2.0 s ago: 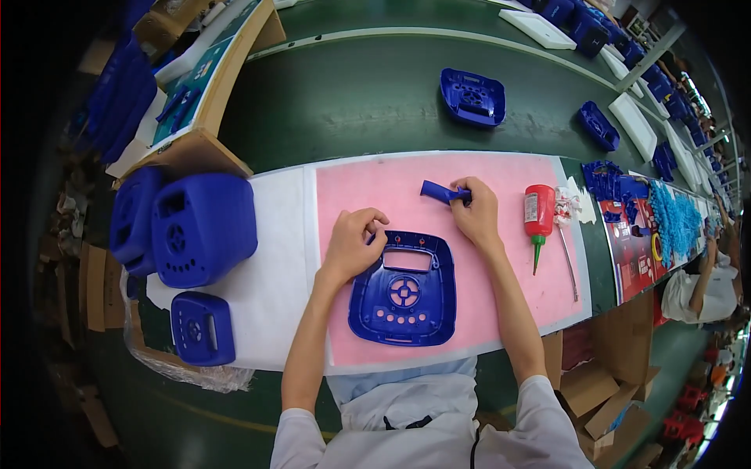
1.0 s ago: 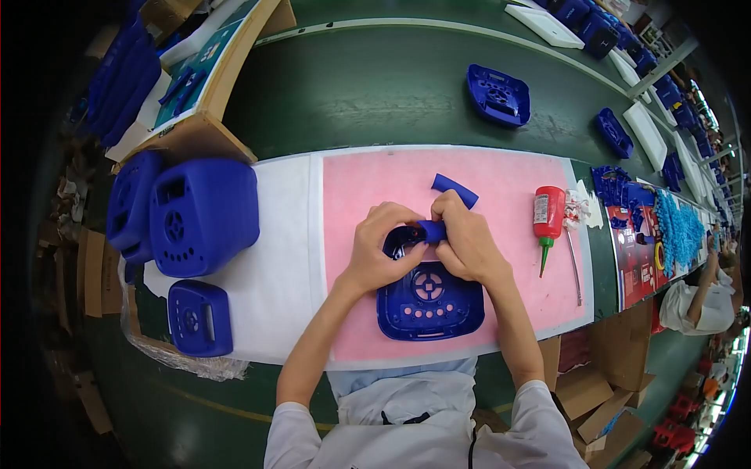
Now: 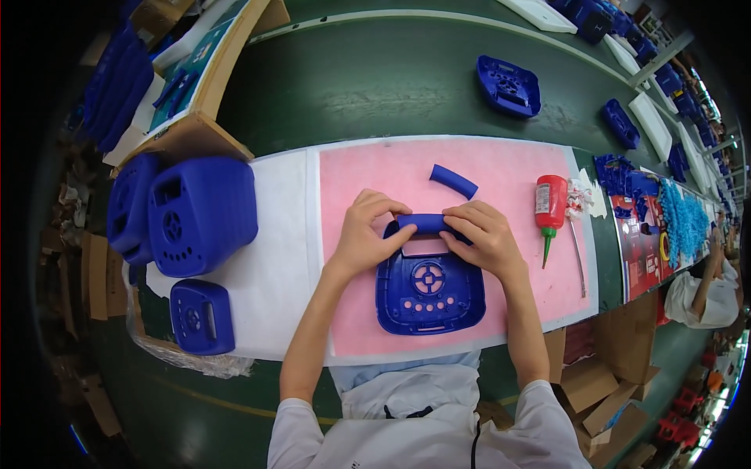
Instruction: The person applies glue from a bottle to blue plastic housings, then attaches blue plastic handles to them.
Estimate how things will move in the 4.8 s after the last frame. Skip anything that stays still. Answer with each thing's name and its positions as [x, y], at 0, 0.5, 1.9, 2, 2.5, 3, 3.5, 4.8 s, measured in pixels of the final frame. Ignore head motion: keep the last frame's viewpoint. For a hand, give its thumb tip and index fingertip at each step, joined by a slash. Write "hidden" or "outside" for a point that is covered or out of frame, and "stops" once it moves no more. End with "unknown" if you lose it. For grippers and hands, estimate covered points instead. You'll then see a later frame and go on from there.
blue plastic housing: [429, 278] [431, 277] [426, 303] [426, 307] [408, 351] [396, 98] [439, 89] [439, 89]
blue plastic housing: [201, 317] [201, 317] [201, 317] [201, 317] [201, 317] [201, 317] [203, 317] [425, 275]
blue plastic handle: [424, 223] [425, 226] [419, 248] [423, 251] [412, 288] [449, 113] [466, 111] [466, 111]
red glue bottle with green nozzle: [550, 206] [550, 206] [550, 206] [550, 206] [550, 206] [550, 206] [550, 206] [513, 201]
left hand: [408, 227]/[406, 216] [406, 236]/[405, 218] [410, 230]/[408, 220] [402, 222]/[404, 214] [328, 196]/[342, 193] [229, 354]/[215, 341] [236, 349]/[216, 337] [389, 250]/[396, 222]
right hand: [449, 231]/[450, 220] [445, 235]/[444, 221] [451, 227]/[445, 193] [444, 234]/[442, 193] [428, 240]/[419, 214] [428, 103]/[442, 120] [461, 187]/[467, 167] [510, 217]/[507, 179]

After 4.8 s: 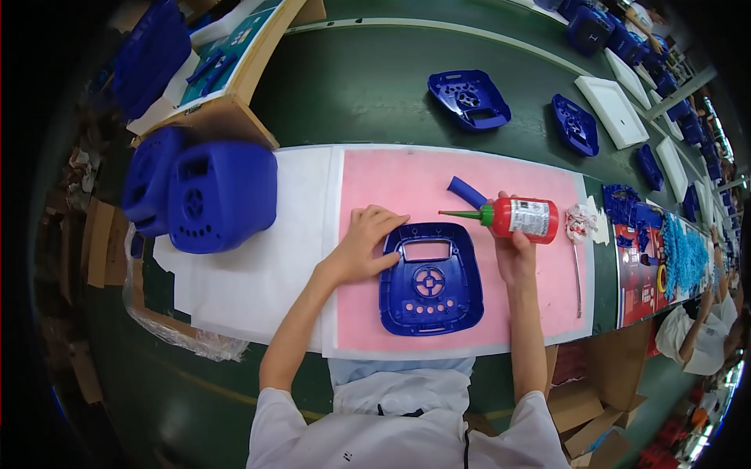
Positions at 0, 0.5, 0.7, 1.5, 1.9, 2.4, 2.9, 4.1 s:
red glue bottle with green nozzle: [519, 218] [496, 231] [495, 232] [489, 238] [527, 228] [530, 233] [511, 237] [504, 245]
right hand: [514, 232]/[516, 197] [482, 241]/[489, 212] [479, 242]/[488, 212] [471, 252]/[487, 217] [521, 247]/[522, 204] [521, 240]/[539, 209] [492, 242]/[514, 216] [481, 253]/[501, 221]

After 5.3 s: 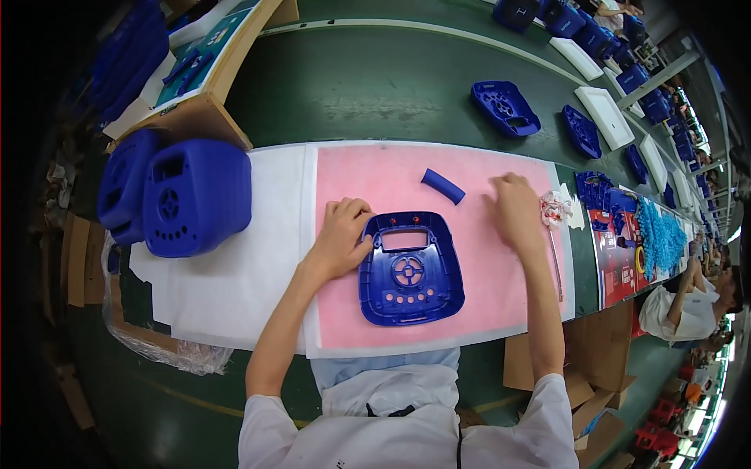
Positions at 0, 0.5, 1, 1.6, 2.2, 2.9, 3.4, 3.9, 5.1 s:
blue plastic housing: [410, 270] [395, 268] [381, 258] [393, 250] [401, 248] [397, 261] [370, 284] [468, 79] [468, 79]
blue plastic housing: [188, 198] [188, 198] [188, 198] [188, 198] [188, 198] [188, 198] [188, 198] [189, 198] [415, 254]
blue plastic handle: [444, 185] [450, 181] [385, 216] [395, 213] [394, 217] [402, 220] [401, 217] [458, 94] [458, 94]
red glue bottle with green nozzle: hidden [518, 220] [518, 220] [518, 220] [518, 220] [518, 220] [518, 220] [518, 220] [520, 194]
left hand: [369, 239]/[373, 221] [364, 236]/[367, 218] [374, 222]/[373, 196] [382, 227]/[387, 212] [380, 229]/[384, 212] [378, 220]/[384, 207] [261, 225]/[267, 222] [233, 232]/[191, 194] [363, 280]/[364, 261]
right hand: [490, 193]/[507, 183] [454, 186]/[452, 178] [404, 221]/[397, 206] [415, 224]/[411, 211] [413, 227]/[410, 215] [427, 229]/[427, 193] [414, 229]/[414, 207] [453, 186]/[467, 203] [529, 185]/[504, 185]

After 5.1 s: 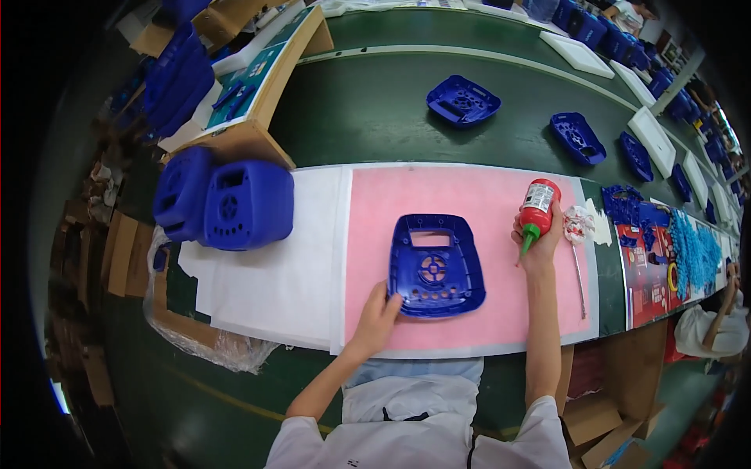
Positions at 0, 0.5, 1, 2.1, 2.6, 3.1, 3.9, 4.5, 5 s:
red glue bottle with green nozzle: [537, 210] [495, 211] [490, 212] [478, 218] [528, 208] [501, 211] [494, 217] [549, 213] [536, 234]
left hand: [386, 287]/[389, 271] [399, 232]/[398, 219] [403, 232]/[404, 217] [400, 232]/[400, 218] stops
right hand: [548, 200]/[525, 202] [491, 216]/[497, 196] [486, 215]/[492, 196] [464, 227]/[477, 201] [544, 214]/[526, 193] [492, 218]/[508, 195] [479, 227]/[498, 200] [574, 223]/[548, 196] [534, 222]/[545, 237]

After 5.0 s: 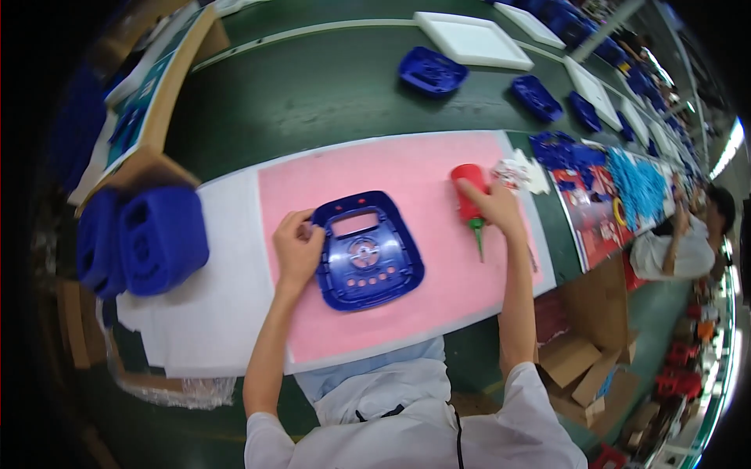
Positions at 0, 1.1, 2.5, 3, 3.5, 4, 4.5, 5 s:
blue plastic housing: [365, 251] [366, 261] [329, 258] [337, 256] [338, 255] [343, 258] [333, 276] [331, 119]
blue plastic handle: hidden [492, 201] [302, 208] [317, 208] [320, 208] [325, 210] [311, 226] [371, 118]
left hand: [320, 226]/[319, 211] [322, 231]/[318, 210] [329, 221]/[326, 201] [340, 226]/[337, 207] [339, 226]/[337, 206] [337, 227]/[335, 206] [291, 217]/[296, 205] [174, 282]/[152, 257]
right hand: [466, 184]/[480, 197] [492, 207]/[516, 186] [366, 219]/[358, 206] [362, 221]/[354, 208] [370, 219]/[355, 204] [368, 219]/[353, 187] [362, 229]/[341, 208] [401, 133]/[425, 128]

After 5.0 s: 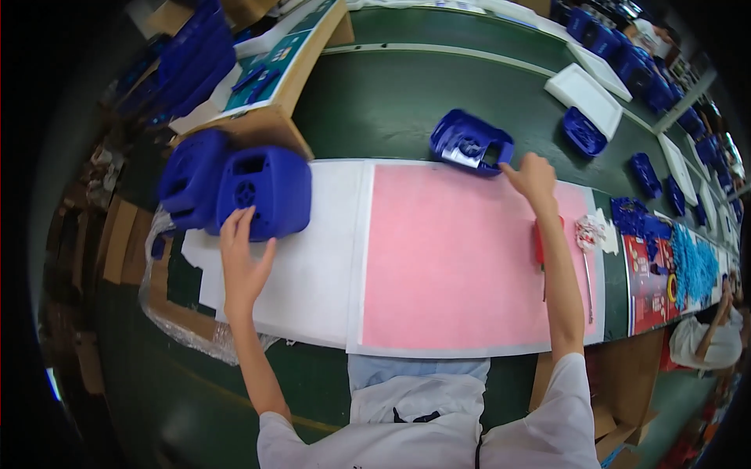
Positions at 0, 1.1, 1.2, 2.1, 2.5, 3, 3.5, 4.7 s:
blue plastic housing: [472, 144] [507, 128] stops
blue plastic housing: [258, 193] [439, 250] [448, 254] [463, 260] stops
blue plastic handle: [506, 155] [520, 146] stops
red glue bottle with green nozzle: [544, 243] [555, 221] [559, 215] [525, 221] [523, 221] [523, 223] [521, 223] [587, 222]
left hand: [266, 239]/[253, 209] [402, 286]/[404, 239] [418, 292]/[424, 248] [434, 222]/[434, 215] stops
right hand: [504, 169]/[524, 169] [565, 209]/[544, 208] [574, 213]/[548, 202] [516, 231]/[529, 209] [515, 233]/[529, 209] [512, 233]/[527, 210] [509, 237]/[527, 213] [602, 239]/[589, 211]

